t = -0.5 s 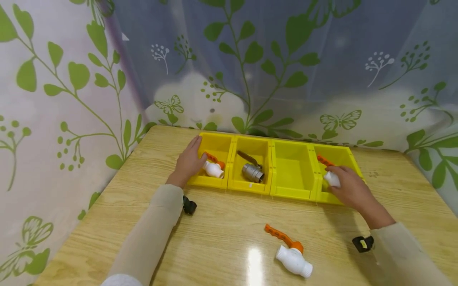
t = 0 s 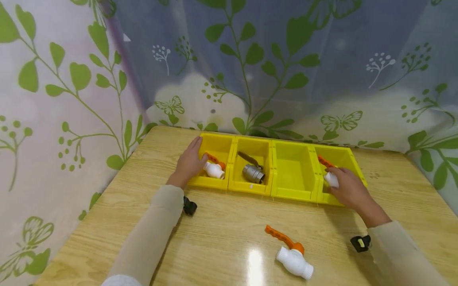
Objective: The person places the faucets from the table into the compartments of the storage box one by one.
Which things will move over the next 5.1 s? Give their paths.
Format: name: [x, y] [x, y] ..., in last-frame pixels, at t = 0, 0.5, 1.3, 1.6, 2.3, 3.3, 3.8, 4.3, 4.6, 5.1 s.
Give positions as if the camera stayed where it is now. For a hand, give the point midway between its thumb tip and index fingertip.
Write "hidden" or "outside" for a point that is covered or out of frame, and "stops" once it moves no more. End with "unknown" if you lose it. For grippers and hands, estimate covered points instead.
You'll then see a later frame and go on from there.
right hand: [322, 178] [320, 177] [317, 178] [316, 178] [315, 177] [322, 175] [313, 173] [295, 190] [286, 202] [281, 211]

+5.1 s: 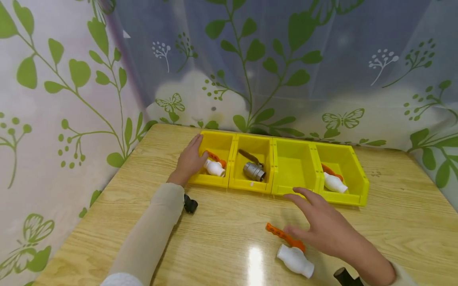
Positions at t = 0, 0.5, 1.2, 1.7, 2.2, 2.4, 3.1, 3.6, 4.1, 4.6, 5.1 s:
right hand: [282, 210] [272, 222] [272, 228] [270, 235] [269, 238] [269, 239] [269, 244] [271, 247] [273, 247] [272, 247] [270, 250]

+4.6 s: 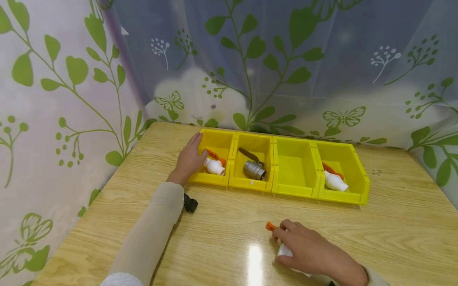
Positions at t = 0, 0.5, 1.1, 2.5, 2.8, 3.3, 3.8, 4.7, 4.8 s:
white plastic faucet valve with orange handle: [288, 251] [289, 253] [291, 255] [291, 252] [292, 247] [293, 237] [293, 226] [295, 214] [296, 213]
right hand: [272, 246] [271, 249] [280, 254] [282, 254] [285, 248] [285, 238] [283, 227] [287, 217] [288, 215]

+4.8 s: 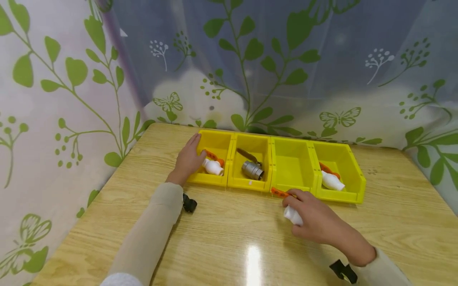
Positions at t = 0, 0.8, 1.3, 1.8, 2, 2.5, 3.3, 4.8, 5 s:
white plastic faucet valve with orange handle: [293, 212] [294, 206] [294, 202] [294, 196] [296, 194] [296, 188] [295, 180] [290, 170] [289, 170]
right hand: [286, 214] [285, 207] [285, 203] [285, 197] [286, 195] [287, 190] [288, 182] [282, 172] [281, 171]

